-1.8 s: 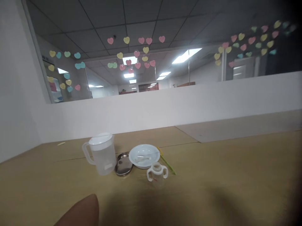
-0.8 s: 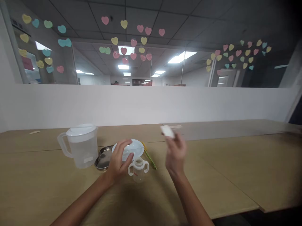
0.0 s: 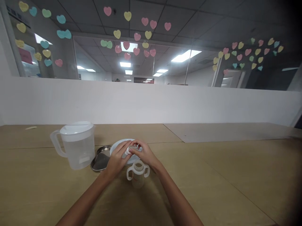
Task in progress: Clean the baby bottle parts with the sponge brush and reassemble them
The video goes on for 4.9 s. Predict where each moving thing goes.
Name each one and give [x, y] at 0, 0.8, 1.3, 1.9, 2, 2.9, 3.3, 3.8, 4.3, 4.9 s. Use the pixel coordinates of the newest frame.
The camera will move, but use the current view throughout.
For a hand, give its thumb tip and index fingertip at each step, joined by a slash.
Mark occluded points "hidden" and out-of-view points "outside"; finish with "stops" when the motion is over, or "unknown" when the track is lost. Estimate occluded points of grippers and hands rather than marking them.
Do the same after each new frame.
yellow sponge brush with green handle: [155, 169] [155, 169] [155, 169] [155, 169] [155, 169] [155, 169] [151, 148] [156, 136] [157, 139] [157, 139]
white screw collar ring: [128, 150] [130, 154] [132, 151] [117, 152] [120, 147] [127, 156] stops
clear silicone nipple: [134, 149] hidden hidden [150, 138] [145, 139] [135, 154] [135, 154] hidden hidden hidden
left hand: [131, 153]/[132, 142] [132, 155]/[134, 147] [135, 152]/[135, 142] [122, 153]/[125, 146] [124, 148]/[125, 143] [126, 149]/[126, 147] [125, 153]/[126, 147] [123, 148]/[124, 144] [123, 151]/[121, 151] [121, 157]/[121, 157]
right hand: [130, 150]/[130, 147] [132, 149]/[131, 148] [136, 151]/[131, 147] [149, 144]/[147, 141] [147, 139]/[148, 138] [151, 148]/[149, 150] [149, 163]/[148, 162] [152, 154]/[150, 155] [151, 154]/[149, 155] [152, 151]/[151, 152]

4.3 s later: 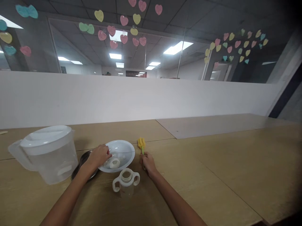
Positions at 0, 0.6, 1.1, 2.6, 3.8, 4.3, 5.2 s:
yellow sponge brush with green handle: [143, 150] [143, 150] [136, 143] [125, 148] [127, 148] [124, 152] [125, 152]
bottle straw with white weight: hidden hidden [112, 152] [112, 147] [112, 150] [109, 145] [109, 141]
left hand: [111, 155]/[109, 155] [109, 162]/[109, 162] [112, 148]/[112, 148] [119, 142]/[116, 143] [114, 140]/[116, 139] [112, 135]/[112, 137] [113, 136]/[111, 137]
right hand: [143, 155]/[141, 156] [144, 152]/[142, 152] [142, 150]/[139, 147] [137, 155]/[133, 150] stops

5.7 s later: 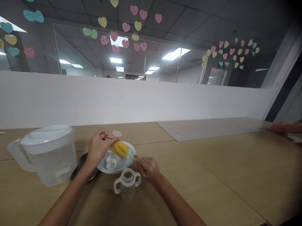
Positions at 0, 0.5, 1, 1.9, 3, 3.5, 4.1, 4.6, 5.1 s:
yellow sponge brush with green handle: [128, 154] [130, 152] [128, 153] [130, 151] [131, 153] [136, 146] stops
bottle straw with white weight: [112, 146] [96, 148] [87, 166] [81, 170] stops
clear bottle cap: hidden hidden hidden [115, 153] [117, 143] [87, 159] hidden hidden hidden
left hand: [118, 137]/[107, 136] [103, 134]/[95, 131] [87, 156]/[89, 147] [113, 155]/[115, 151] [120, 140]/[116, 138] [81, 161]/[88, 152] [98, 155]/[104, 147] [114, 160]/[115, 158] [114, 165]/[116, 151]
right hand: [138, 162]/[134, 156] [139, 161]/[135, 155] [138, 161]/[134, 155] [139, 160]/[135, 154] [141, 161]/[136, 154] [143, 156]/[140, 150] stops

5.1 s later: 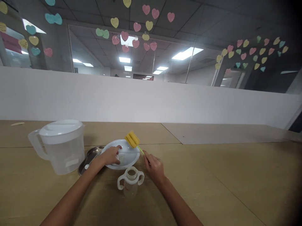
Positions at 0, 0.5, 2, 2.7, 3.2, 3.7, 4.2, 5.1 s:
yellow sponge brush with green handle: [138, 147] [138, 147] [140, 146] [139, 147] [138, 147] [139, 148] [145, 144] [141, 145]
white screw collar ring: [117, 158] [125, 139] [121, 157] [121, 157] [121, 157] [123, 138] [124, 139] [97, 148]
clear silicone nipple: hidden hidden [123, 137] [94, 162] hidden hidden hidden [96, 166]
left hand: [118, 162]/[121, 148] [125, 134]/[124, 134] [127, 141]/[126, 134] [94, 166]/[94, 162] [122, 158]/[120, 159] [124, 137]/[125, 140] [127, 143]/[125, 132] [94, 152]/[97, 149]

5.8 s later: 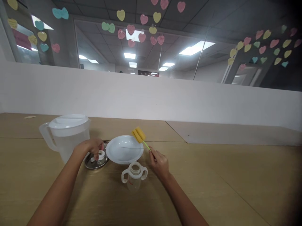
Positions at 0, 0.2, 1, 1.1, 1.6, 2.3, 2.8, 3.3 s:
yellow sponge brush with green handle: [144, 142] [144, 142] [144, 142] [146, 142] [134, 147] [133, 146] [134, 145] [154, 137]
clear baby bottle with white handles: [134, 176] [134, 176] [135, 179] [136, 173] [119, 131] [124, 135] [123, 132] [118, 132]
left hand: [95, 159]/[102, 152] [98, 162]/[101, 155] [133, 186]/[141, 172] [133, 180]/[141, 163] [121, 134]/[127, 127] [122, 139]/[132, 135] [123, 134]/[131, 130] [116, 135]/[123, 126]
right hand: [151, 152]/[148, 147] [151, 152]/[148, 147] [150, 153]/[148, 148] [152, 152]/[150, 147] [144, 160]/[139, 152] [143, 160]/[139, 153] [145, 159]/[140, 152] [157, 150]/[155, 147]

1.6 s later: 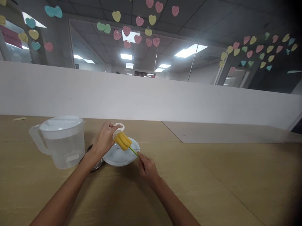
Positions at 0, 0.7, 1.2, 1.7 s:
yellow sponge brush with green handle: [130, 148] [129, 147] [130, 146] [150, 137]
clear baby bottle with white handles: [115, 132] [120, 136] [119, 133] [114, 133]
left hand: [117, 135]/[122, 127] [118, 140]/[128, 135] [119, 135]/[127, 130] [112, 136]/[119, 127]
right hand: [140, 161]/[135, 152] [139, 161]/[135, 153] [141, 160]/[136, 153] [153, 150]/[151, 147]

